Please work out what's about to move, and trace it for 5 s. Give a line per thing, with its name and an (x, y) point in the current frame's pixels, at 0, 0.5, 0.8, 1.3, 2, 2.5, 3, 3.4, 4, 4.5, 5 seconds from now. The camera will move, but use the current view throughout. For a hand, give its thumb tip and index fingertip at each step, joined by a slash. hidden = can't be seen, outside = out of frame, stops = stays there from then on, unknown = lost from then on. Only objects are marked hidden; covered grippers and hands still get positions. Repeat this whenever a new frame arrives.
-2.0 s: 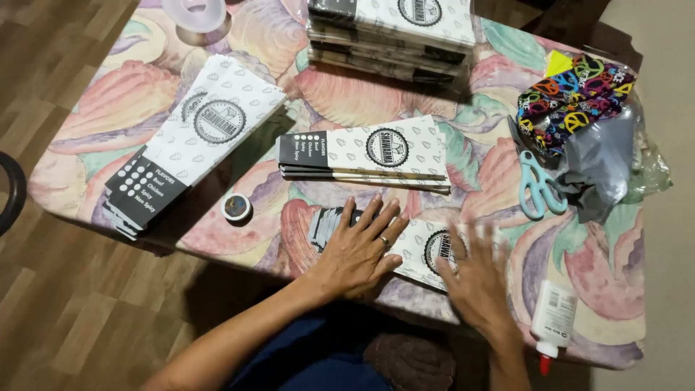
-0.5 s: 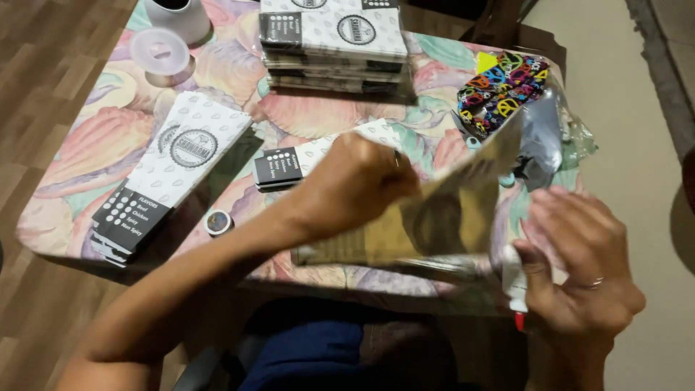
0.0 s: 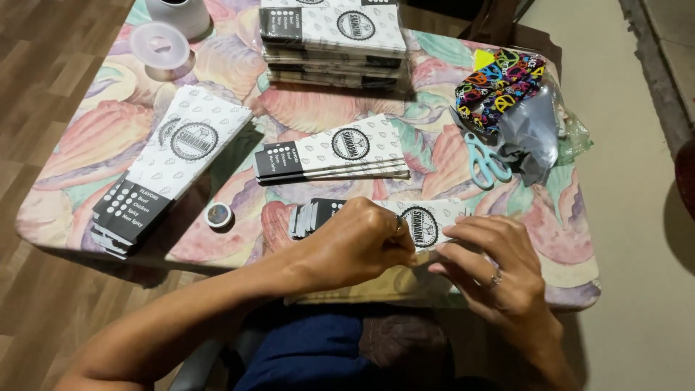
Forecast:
small bundle of shawarma wrappers: (396, 277) (396, 283) (390, 297) (390, 296) (411, 309) (404, 327) (397, 345) (409, 310) (407, 312) (399, 318) (384, 388)
black and white shawarma wrapper: hidden hidden hidden hidden (416, 238) (409, 197) (393, 222) stops
black and white shawarma wrapper: hidden hidden hidden hidden hidden hidden hidden hidden hidden (408, 263) (404, 205)
left hand: (415, 258)/(411, 255) (410, 277)/(401, 268) (408, 290)/(397, 279) (407, 287)/(397, 276) (379, 222)/(412, 210) (386, 191)/(393, 181) (396, 261)/(386, 233) (395, 317)/(380, 319) (400, 313)/(399, 310) (386, 243)/(389, 255) (384, 193)/(380, 199)
right hand: (432, 267)/(440, 247) (424, 276)/(430, 250) (422, 285)/(430, 266) (419, 285)/(424, 264) (424, 347)/(427, 329) unknown

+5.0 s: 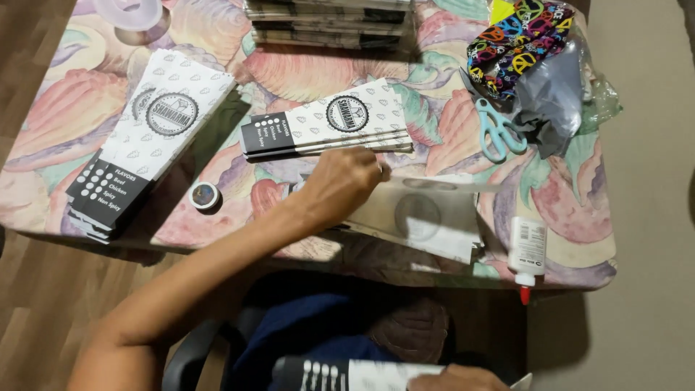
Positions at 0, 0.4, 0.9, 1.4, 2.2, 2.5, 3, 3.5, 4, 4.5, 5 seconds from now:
loose stack of shawarma wrappers: (389, 217) (389, 217) (389, 217) (389, 217) (389, 217) (389, 217) (389, 217) (389, 217) (389, 217) (389, 217) (373, 200)
small bundle of shawarma wrappers: (380, 377) (383, 342) (381, 323) (398, 301) (401, 298) (400, 298) (407, 326) (426, 379) (502, 169) (381, 123) (385, 127)
black and white shawarma wrapper: (404, 185) (403, 190) (386, 199) (386, 199) (386, 199) (386, 199) (386, 199) hidden hidden hidden hidden
black and white shawarma wrapper: hidden hidden hidden hidden hidden hidden (410, 239) (392, 188) (386, 199) (389, 208) (383, 203)
left hand: (383, 170)/(378, 176) (377, 188)/(387, 186) (412, 276)/(365, 272) (386, 301)/(380, 304) (396, 308)/(386, 295) (396, 313)/(384, 297) (387, 204)/(391, 215) (368, 157)/(367, 168) (378, 226)/(370, 184) (367, 241)/(367, 186) (343, 228)/(359, 182)
right hand: (422, 372)/(413, 370) (417, 369)/(422, 365) (410, 335)/(422, 335) (411, 308)/(416, 294) (406, 307)/(413, 282) (407, 302)/(415, 287) (439, 344)/(419, 313) (461, 390)/(450, 335) (591, 196)/(598, 184) (388, 134)/(394, 118) (422, 239)/(386, 167)

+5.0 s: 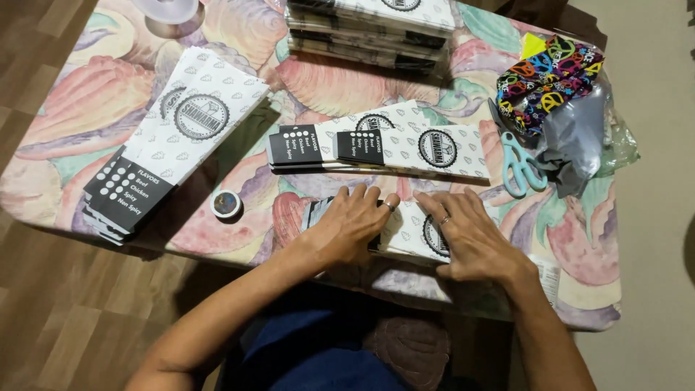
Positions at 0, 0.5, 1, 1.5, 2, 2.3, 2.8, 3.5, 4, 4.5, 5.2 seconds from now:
thick stack of shawarma wrappers: (176, 140) (176, 140) (176, 140) (176, 140) (176, 140) (176, 140) (176, 140) (182, 142) (185, 145) (175, 103) (406, 136)
loose stack of shawarma wrappers: (402, 228) (404, 232) (402, 235) (405, 237) (418, 239) (279, 115) (186, 141) hidden hidden hidden hidden
thin fanned stack of shawarma wrappers: (345, 139) (345, 139) (345, 139) (345, 139) (345, 139) (345, 139) (345, 139) (352, 145) (353, 153) (514, 85) (550, 105)
small bundle of shawarma wrappers: (413, 150) (413, 150) (413, 150) (413, 150) (413, 150) (413, 150) (413, 150) (409, 154) (414, 163) (577, 141) (588, 145)
left hand: (362, 248)/(383, 204) (399, 239)/(408, 199) (383, 244)/(377, 201) (383, 243)/(386, 205) (388, 244)/(393, 239) (256, 158)/(262, 127) (168, 161)/(130, 110) (167, 164)/(148, 156) (174, 165)/(156, 162) (151, 136)/(145, 121) (379, 134)/(376, 123)
right hand: (441, 268)/(415, 194) (406, 241)/(407, 197) (431, 240)/(428, 205) (437, 249)/(440, 215) (481, 251)/(465, 223) (477, 208)/(523, 163) (420, 247)/(418, 216) (401, 160)/(393, 101) (402, 165)/(410, 117) (578, 125)/(603, 120) (557, 123)/(575, 95)

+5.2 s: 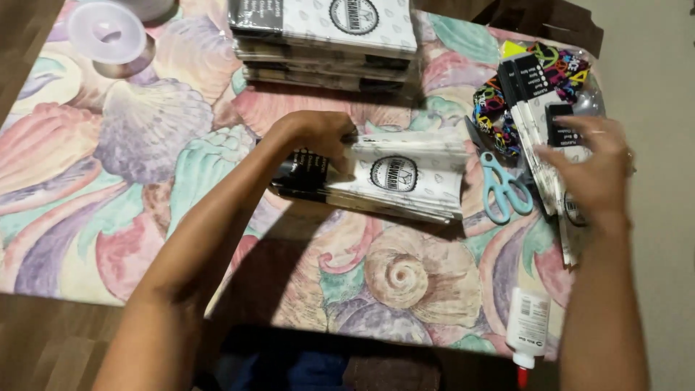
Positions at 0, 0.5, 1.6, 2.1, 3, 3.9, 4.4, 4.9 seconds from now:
thick stack of shawarma wrappers: (369, 176) (363, 170) (363, 168) (366, 171) (383, 191) stops
black and white shawarma wrapper: hidden hidden hidden hidden (391, 179) (371, 277) stops
left hand: (344, 171)/(342, 157) (324, 213)/(337, 145) (336, 207)/(339, 143) (331, 206)/(345, 134) (338, 223)/(373, 146) (340, 302)/(346, 293) (336, 303)/(343, 296) (341, 306)/(342, 301)
right hand: (538, 151)/(556, 121) (385, 219)/(366, 128) (404, 213)/(369, 124) (395, 226)/(381, 130) (428, 193)/(424, 164) (423, 310)/(404, 299) (425, 316)/(419, 309) (422, 317)/(420, 315)

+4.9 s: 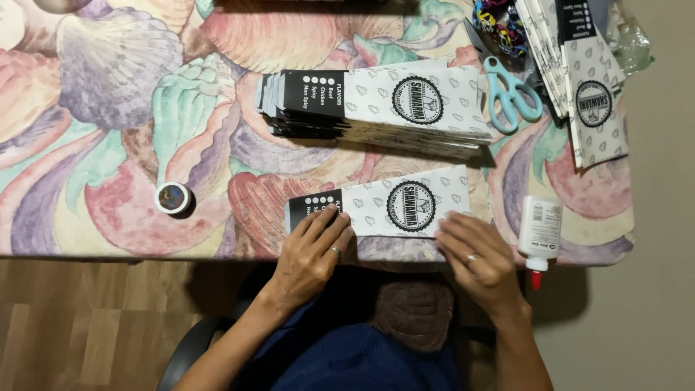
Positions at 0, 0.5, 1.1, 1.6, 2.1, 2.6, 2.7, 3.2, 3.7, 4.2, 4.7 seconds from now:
white glue bottle with red tip: (540, 231) (540, 231) (540, 231) (540, 231) (540, 231) (540, 231) (540, 231) (543, 235) (577, 276) (506, 255) (518, 258)
left hand: (350, 235)/(352, 230) (333, 232)/(336, 231) (344, 241)/(347, 232) (344, 242)/(349, 235) (387, 226)/(390, 217) (339, 236)/(298, 198) (340, 236)/(299, 198) (336, 242)/(353, 219) (338, 241)/(351, 229) (331, 200)/(331, 202) (336, 187)/(329, 193)
right hand: (434, 239)/(433, 236) (430, 236)/(429, 234) (430, 236)/(430, 236) (374, 219)/(371, 196) (395, 238)/(409, 180) (412, 236)/(438, 179) (428, 231)/(445, 183) (534, 235)/(582, 221) (576, 278)/(607, 268) (492, 253)/(529, 256) (513, 255)/(546, 257)

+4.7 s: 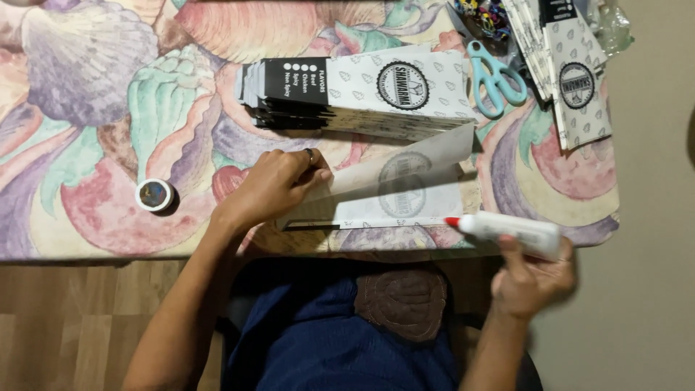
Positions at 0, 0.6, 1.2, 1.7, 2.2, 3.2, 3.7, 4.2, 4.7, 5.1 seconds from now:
white glue bottle with red tip: (510, 235) (427, 227) (336, 233) (365, 267) (440, 263) (530, 208) stops
black and white shawarma wrapper: (375, 193) (368, 190) (374, 194) (371, 201) (371, 202) (175, 138) (187, 147) stops
black and white shawarma wrapper: hidden hidden hidden hidden hidden hidden (373, 83) (370, 83) (378, 200) (379, 198)
left hand: (326, 174)/(320, 180) (327, 171)/(318, 172) (335, 172)/(321, 175) (329, 238)/(338, 226) (333, 243)/(337, 229) (158, 185)/(147, 177) (162, 172)/(140, 167) (235, 193)/(222, 180) (336, 239)/(346, 224) (341, 224)/(351, 215)
right hand: (505, 233)/(537, 234) (416, 232)/(449, 225) (317, 243)/(348, 224) (362, 269)/(367, 220) (446, 267)/(443, 223) (447, 161)/(462, 146) (416, 121)/(414, 108) (404, 124)/(417, 93) (428, 228)/(426, 218) (516, 220)/(550, 194)

